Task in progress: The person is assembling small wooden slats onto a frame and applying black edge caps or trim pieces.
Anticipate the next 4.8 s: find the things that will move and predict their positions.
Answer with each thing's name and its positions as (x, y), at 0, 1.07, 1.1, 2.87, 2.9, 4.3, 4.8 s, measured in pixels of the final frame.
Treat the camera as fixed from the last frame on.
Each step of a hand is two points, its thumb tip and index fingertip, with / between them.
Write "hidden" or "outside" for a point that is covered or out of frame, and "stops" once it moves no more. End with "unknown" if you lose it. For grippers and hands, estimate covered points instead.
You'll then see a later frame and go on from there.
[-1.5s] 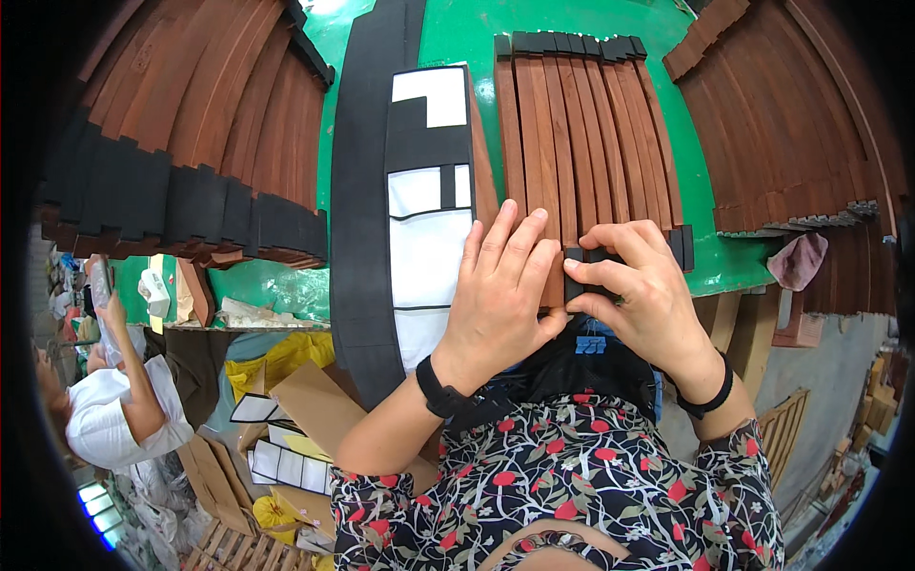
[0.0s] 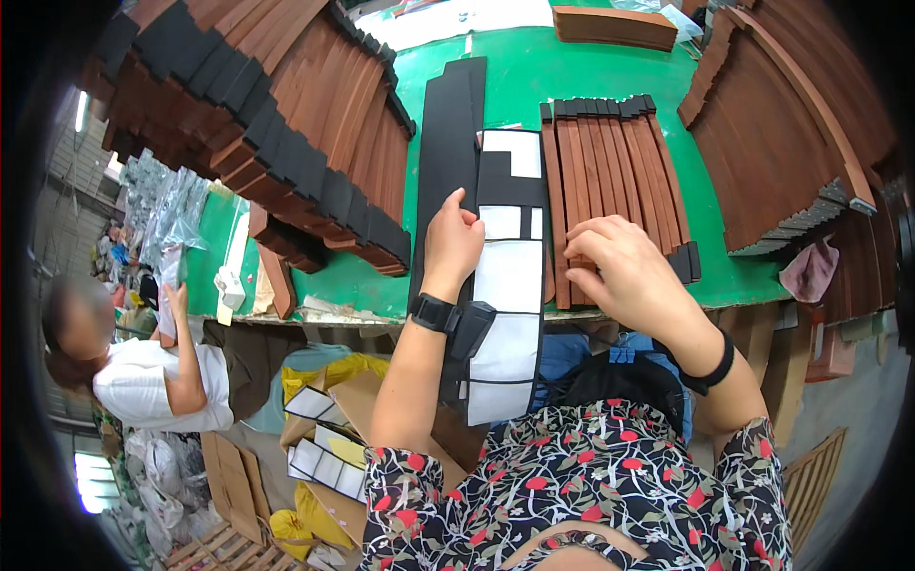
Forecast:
white backing sheet with black pads: (508, 271) (475, 274) (485, 277) (468, 259) stops
small black adhesive pad: (525, 221) (600, 233) (605, 235) (602, 288) stops
left hand: (476, 221)/(460, 195) (467, 203)/(443, 178) (477, 207)/(453, 178) (582, 319)/(575, 260) stops
right hand: (577, 274)/(578, 254) (597, 245)/(613, 228) (606, 242)/(622, 225) (610, 318)/(599, 264) (611, 318)/(600, 263) (611, 316)/(599, 259) (612, 315)/(597, 256)

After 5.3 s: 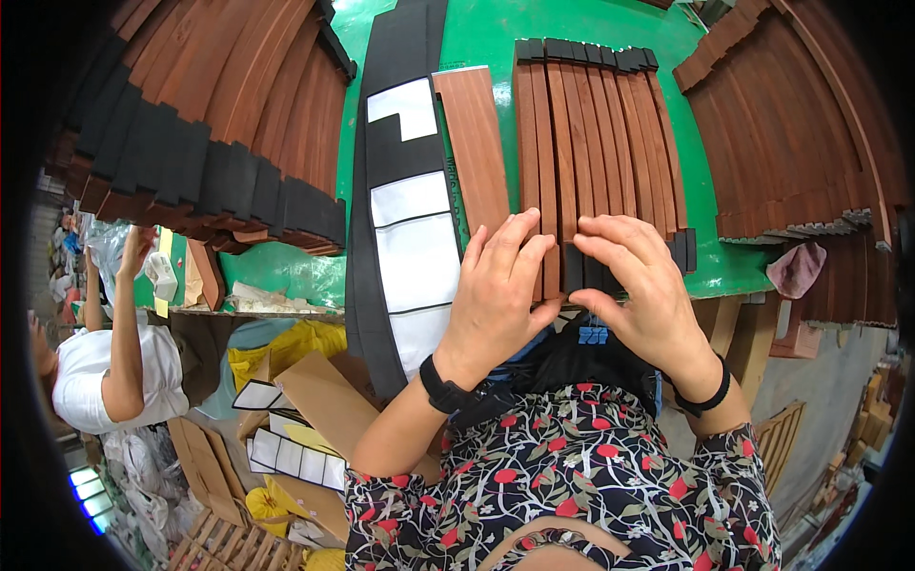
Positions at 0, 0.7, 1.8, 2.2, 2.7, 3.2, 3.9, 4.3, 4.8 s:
white backing sheet with black pads: (415, 228) (415, 228) (427, 222) (438, 238) (452, 242) (441, 247) (394, 236) stops
small black adhesive pad: hidden hidden hidden (492, 217) (515, 231) (524, 233) (551, 288) (565, 324) (564, 298)
left hand: (551, 296)/(548, 238) (551, 310)/(534, 213) (400, 243)/(405, 188) (463, 263)/(446, 191) (463, 238)/(447, 187) (447, 232)/(434, 182) (545, 307)/(533, 294) (554, 332)/(546, 320) (540, 304)/(549, 236)
right hand: (582, 300)/(584, 237) (573, 289)/(580, 268) (512, 240)/(511, 189) (496, 256)/(489, 171) (508, 264)/(533, 197) (528, 255)/(519, 207) (549, 324)/(571, 297) (559, 367)/(577, 316) (569, 318)/(585, 261)

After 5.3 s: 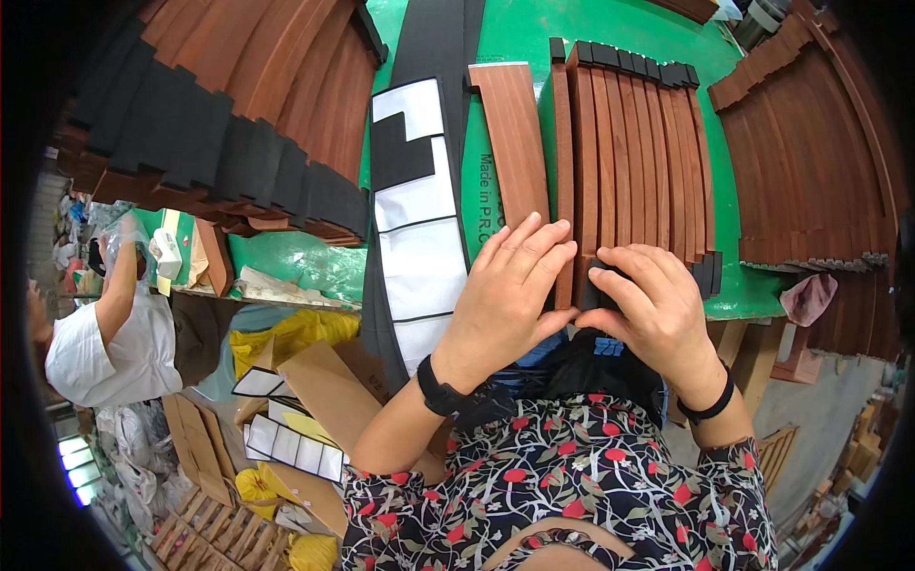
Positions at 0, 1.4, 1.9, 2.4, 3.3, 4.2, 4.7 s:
left hand: (562, 312)/(574, 244) (560, 309)/(570, 245) (565, 304)/(573, 244) (565, 304)/(571, 244) (575, 298)/(583, 248) (575, 300)/(584, 256) (582, 299)/(591, 255)
right hand: (585, 322)/(604, 271) (591, 327)/(598, 271) (600, 305)/(600, 278) (601, 320)/(599, 285) (606, 306)/(621, 263) (594, 294)/(617, 250) (604, 289)/(611, 253)

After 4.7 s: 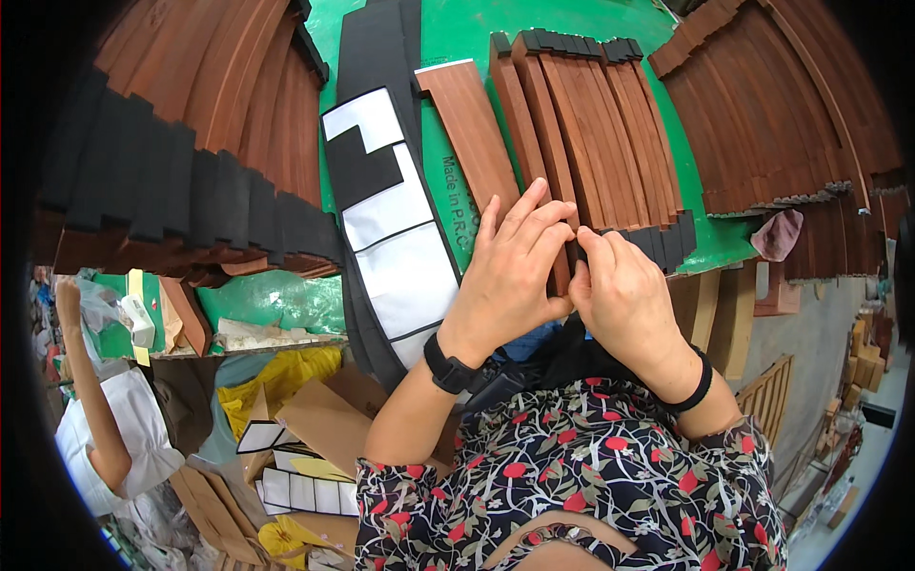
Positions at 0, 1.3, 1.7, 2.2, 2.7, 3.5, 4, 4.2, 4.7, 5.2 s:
white backing sheet with black pads: (393, 231) (393, 231) (405, 266) (383, 268) (392, 258) (488, 273) (501, 274) (494, 260) (494, 273) (433, 232)
small black adhesive pad: hidden hidden hidden hidden hidden (531, 229) (555, 256) (553, 234) (585, 202) (674, 181)
left hand: (564, 281)/(567, 237) (568, 291)/(569, 201) (406, 255)/(350, 218) (392, 234)/(337, 197) (388, 224)/(319, 158) (510, 322)/(421, 209) (503, 325)/(501, 283) (498, 306)/(502, 278) (474, 296)/(479, 252) (390, 142)/(375, 81)
right hand: (585, 267)/(586, 231) (572, 286)/(577, 228) (601, 274)/(620, 212) (603, 292)/(617, 246) (614, 296)/(628, 257) (547, 273)/(563, 191) (562, 296)/(566, 218) (558, 287)/(561, 211) (620, 208)/(593, 192) (687, 200)/(671, 159)

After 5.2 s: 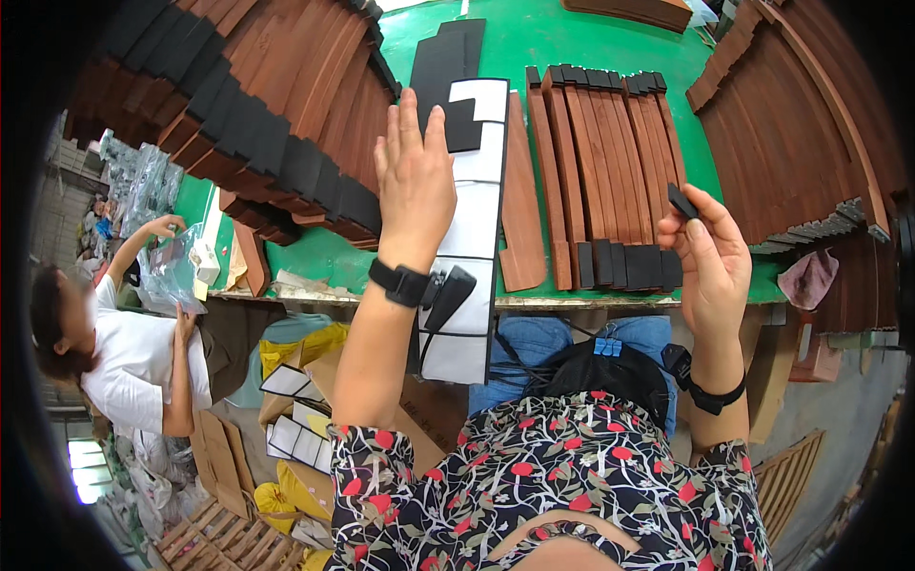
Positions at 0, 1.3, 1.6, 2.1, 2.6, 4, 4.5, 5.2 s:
white backing sheet with black pads: (467, 228) (461, 199) stops
small black adhesive pad: (682, 204) (571, 269) (571, 267) (570, 267) (571, 265) (524, 288) (530, 298) (483, 329)
curved wooden slat: (550, 178) (554, 171) (554, 172) (553, 172) (555, 175) (532, 173) (531, 173) (520, 200)
left hand: (446, 153)/(435, 102) (557, 300)/(562, 245) (559, 300)/(563, 246) (562, 302)/(562, 245) (559, 296)/(564, 243) (540, 303)/(519, 264) (541, 308)/(519, 278) (492, 333)/(478, 315)
right hand: (692, 222)/(680, 184) (570, 301)/(571, 285) (571, 299)/(571, 282) (574, 299)/(573, 283) (574, 311)/(578, 283) (647, 234)/(638, 191) (641, 273)/(618, 220) (562, 252)/(534, 220)

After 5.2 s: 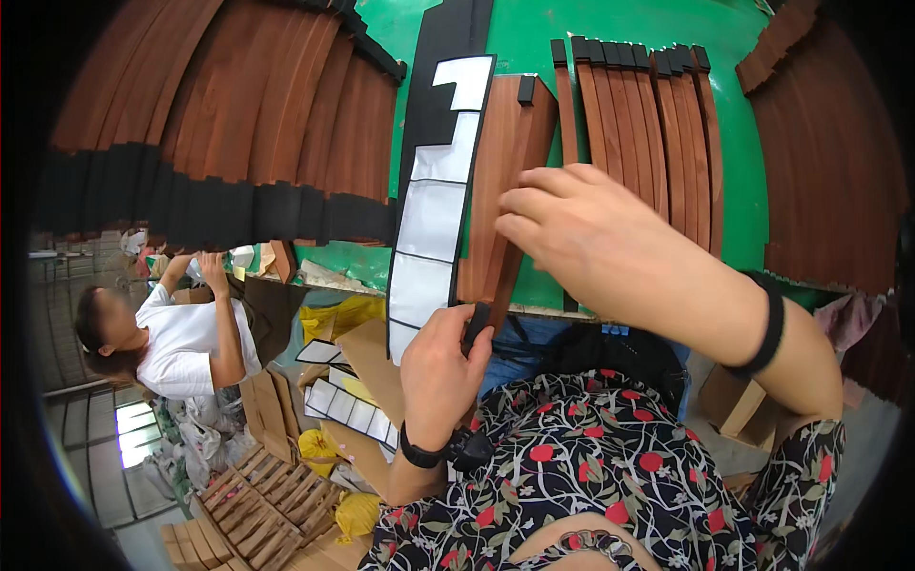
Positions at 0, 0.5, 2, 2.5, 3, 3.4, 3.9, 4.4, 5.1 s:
small black adhesive pad: (570, 301) (570, 301) (570, 301) (570, 301) (570, 301) (570, 301) (570, 301) (574, 285) (561, 280)
small black adhesive pad: (476, 325) (480, 333) (480, 344) (486, 335) (486, 329) (500, 294) stops
curved wooden slat: (508, 203) (519, 205) (520, 210) (520, 208) (523, 209) (526, 189) (527, 179) stops
curved wooden slat: (569, 143) (569, 143) (569, 143) (569, 143) (569, 143) (569, 143) (566, 160) (568, 162) (556, 157)
left hand: (485, 330)/(472, 312) (491, 334)/(476, 325) (490, 334)/(474, 330) (488, 339)/(470, 331) (488, 334)/(469, 328) (505, 305)/(484, 294) (572, 292)/(551, 279) (570, 287)/(553, 284) (552, 286)/(525, 289)
right hand: (550, 263)/(519, 228) (508, 275)/(505, 270) (515, 316)/(496, 304) (521, 319)/(489, 308) (518, 329)/(483, 317) (545, 224)/(491, 193) (588, 231)/(563, 220) (592, 239)/(566, 229) (570, 252)/(561, 243)

